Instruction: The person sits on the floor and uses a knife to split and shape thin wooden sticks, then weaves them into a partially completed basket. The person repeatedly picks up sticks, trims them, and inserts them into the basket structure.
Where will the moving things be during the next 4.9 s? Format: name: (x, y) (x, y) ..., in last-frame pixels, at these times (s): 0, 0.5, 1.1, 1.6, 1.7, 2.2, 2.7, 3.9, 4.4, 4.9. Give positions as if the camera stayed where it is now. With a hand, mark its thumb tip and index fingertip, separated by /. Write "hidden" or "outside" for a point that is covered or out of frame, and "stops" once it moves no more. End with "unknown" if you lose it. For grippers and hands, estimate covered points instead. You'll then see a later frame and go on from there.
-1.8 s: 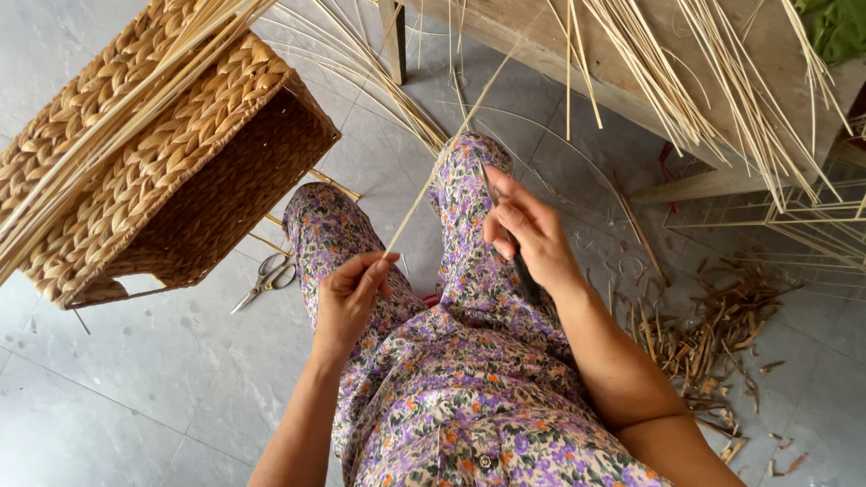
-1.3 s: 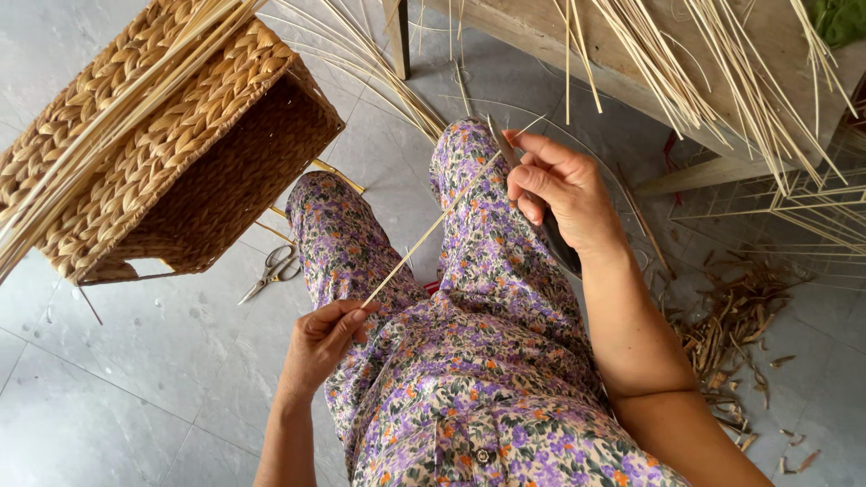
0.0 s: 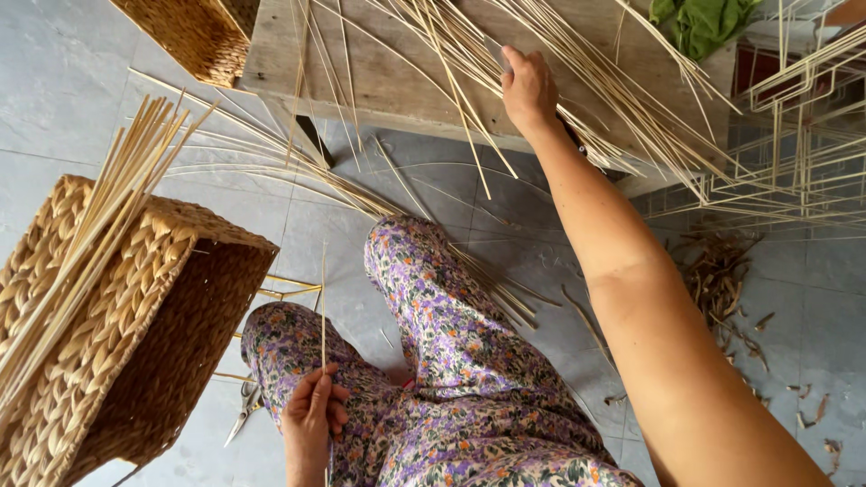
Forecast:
black-handled knife: (528, 92) (575, 148) (522, 298) (488, 235) (514, 241) (551, 218) (591, 259) (477, 191) (525, 63) (555, 86)
metal scissors: (245, 410) (245, 410) (245, 410) (245, 410) (245, 410) hidden hidden hidden (305, 270) (378, 274)
thin wooden strip: (323, 345) (344, 318) (381, 278) (295, 388) (306, 398) (355, 423) hidden hidden (284, 291) (364, 279)
left hand: (323, 378)/(334, 366) (342, 371)/(351, 357) (372, 357)/(382, 345) (313, 401)/(320, 397) (316, 411)/(327, 407) (277, 384)/(284, 379) (266, 328)/(275, 326) unknown
right hand: (501, 62)/(500, 28) (538, 51)/(532, 57) (472, 292)/(441, 256) (455, 226)/(442, 211) (463, 216)/(452, 205) (517, 204)/(507, 198) (540, 231)/(530, 223) (455, 172)/(447, 162) (514, 56)/(519, 29) (415, 299)/(398, 268)

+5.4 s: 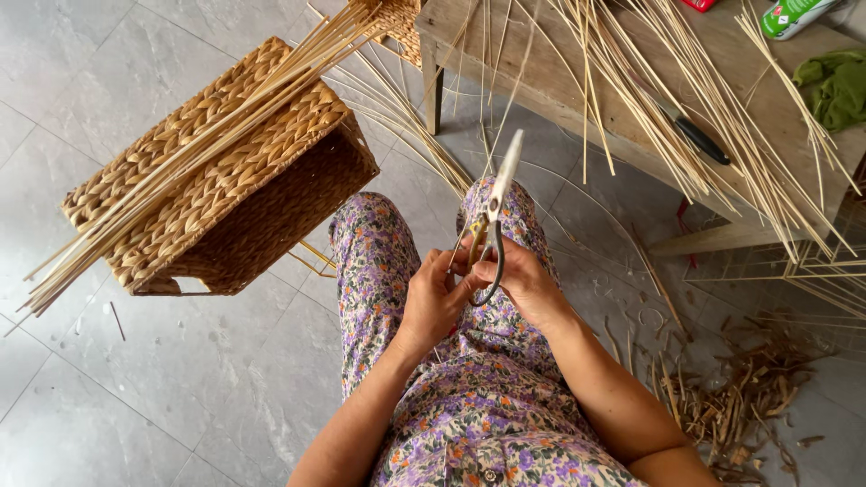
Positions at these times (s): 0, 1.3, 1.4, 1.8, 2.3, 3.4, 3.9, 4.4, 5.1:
metal scissors: (492, 216) (596, 249) (617, 236) (480, 248) (482, 230) (561, 66) (543, 59) (684, 92) (740, 113)
thin wooden strip: (484, 176) (434, 285) (431, 268) (416, 202) (442, 180) (463, 34) (459, 42) (462, 33) (462, 33)
left hand: (482, 275)/(472, 255) (388, 321)/(402, 315) (392, 312)/(407, 309) (425, 218)/(452, 217) (453, 194)/(466, 179) (469, 62)/(468, 50) (492, 61)/(481, 34) (492, 113)/(500, 90) (443, 204)/(451, 196)
right hand: (481, 267)/(469, 241) (602, 278)/(590, 270) (600, 274)/(590, 265) (456, 299)/(464, 283) (458, 268)/(468, 258) (550, 90)/(562, 101) (540, 89)/(561, 83) (677, 126)/(684, 126) (688, 136)/(690, 119)

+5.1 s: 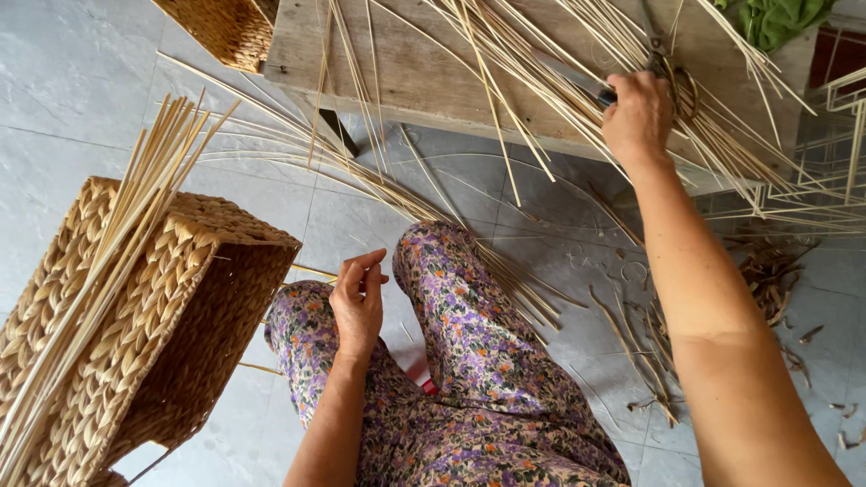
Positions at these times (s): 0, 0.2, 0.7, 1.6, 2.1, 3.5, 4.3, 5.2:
black-handled knife: (601, 92) (600, 89) (597, 55) (561, 46) (522, 228) outside outside outside
thin wooden stick: hidden hidden hidden (546, 56) (499, 218) (387, 453) (399, 444) (421, 425)
left hand: (376, 266)/(382, 254) (375, 262)/(379, 250) (375, 258)/(378, 248) (368, 251)/(373, 240) (430, 341)/(437, 327) (402, 443)/(379, 443) (409, 439)/(397, 443) (419, 429)/(413, 419)
right hand: (613, 95)/(611, 77) (604, 93)/(603, 72) (583, 53)/(591, 54) (529, 45)/(528, 38) (503, 209)/(503, 204) outside/(398, 428) outside/(409, 433) (472, 471)/(430, 416)

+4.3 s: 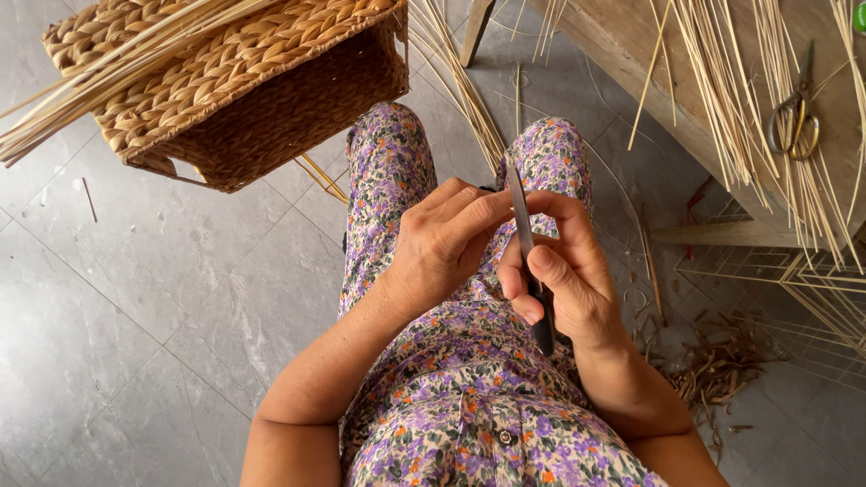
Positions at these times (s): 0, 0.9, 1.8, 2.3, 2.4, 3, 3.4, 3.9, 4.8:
black-handled knife: (528, 252) (553, 242) (503, 227) (543, 222) (550, 214) (538, 218) (537, 216) (536, 228) (529, 248)
thin wooden stick: (511, 200) (534, 199) (434, 194) (169, 168) (366, 212) (531, 149) (517, 179) (489, 203) (540, 198)
left hand: (503, 217)/(518, 192) (511, 218)/(525, 196) (348, 221)/(361, 201) (101, 408)/(71, 413) (366, 355)/(362, 362) (455, 267)/(465, 242) (460, 230)/(475, 226) (446, 232)/(456, 228) (443, 252)/(451, 247)
right hand: (544, 248)/(523, 198) (573, 238)/(553, 188) (489, 201)/(479, 179) (533, 185)/(519, 183) (541, 186)/(510, 195) (503, 213)/(495, 217) (503, 209)/(500, 217) (539, 203)/(502, 185) (519, 243)/(510, 209)

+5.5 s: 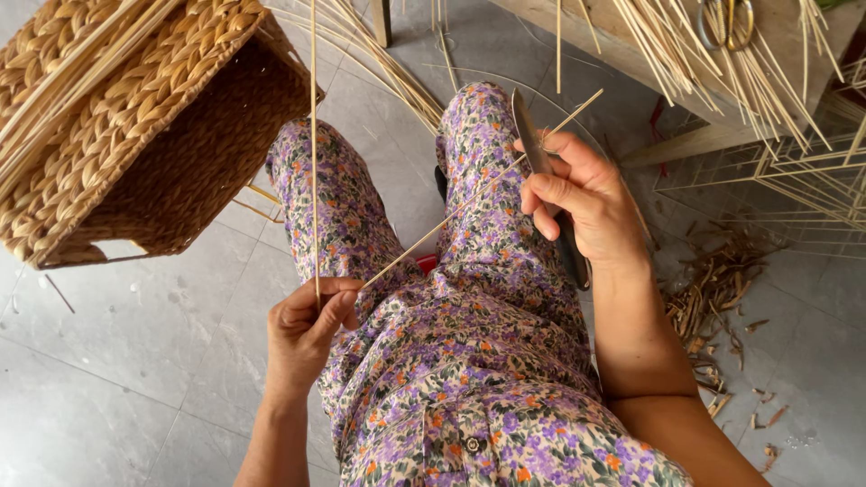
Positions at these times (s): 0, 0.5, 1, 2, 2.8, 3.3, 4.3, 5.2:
black-handled knife: (548, 189) (641, 159) (467, 254) (569, 199) (626, 192) (488, 211) (485, 213) (559, 164)
thin wooden stick: (467, 206) (438, 190) (489, 165) (489, 201) (439, 146) (465, 139) (487, 150) (481, 162)
left hand: (349, 296)/(355, 284) (337, 285)/(344, 275) (395, 257)/(401, 247) (372, 291)/(376, 273) (350, 259)/(361, 246) (407, 238)/(416, 224) (399, 254)/(412, 248) (391, 259)/(396, 246)
right hand: (539, 175)/(524, 145) (640, 129)/(639, 90) (454, 246)/(428, 213) (562, 175)/(544, 160) (640, 140)/(628, 129) (478, 200)/(458, 154) (469, 204)/(452, 171) (552, 140)/(538, 110)

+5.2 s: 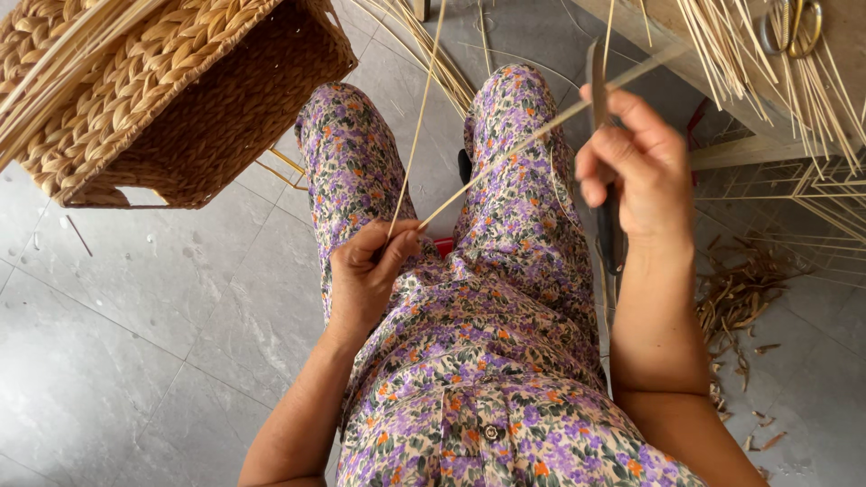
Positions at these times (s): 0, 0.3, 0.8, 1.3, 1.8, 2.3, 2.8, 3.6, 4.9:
black-handled knife: (604, 156) (521, 204) (493, 227) (602, 161) (491, 226) (505, 217) (607, 160) (602, 188) (508, 224)
thin wooden stick: (521, 145) (527, 136) (534, 129) (541, 149) (521, 115) (539, 129) (536, 156) (536, 163) (500, 160)
left hand: (415, 237)/(421, 223) (438, 226)/(451, 215) (435, 227)/(445, 216) (401, 253)/(410, 242) (437, 223)/(448, 216) (436, 226)/(439, 222) (398, 256)/(403, 249) (419, 244)/(422, 242) (412, 268)/(416, 270)
right hand: (600, 129)/(588, 95) (506, 196)/(485, 164) (480, 217)/(461, 195) (595, 131)/(582, 109) (472, 216)/(452, 182) (491, 204)/(476, 187) (606, 125)/(594, 101) (592, 158)/(575, 147) (487, 204)/(466, 180)

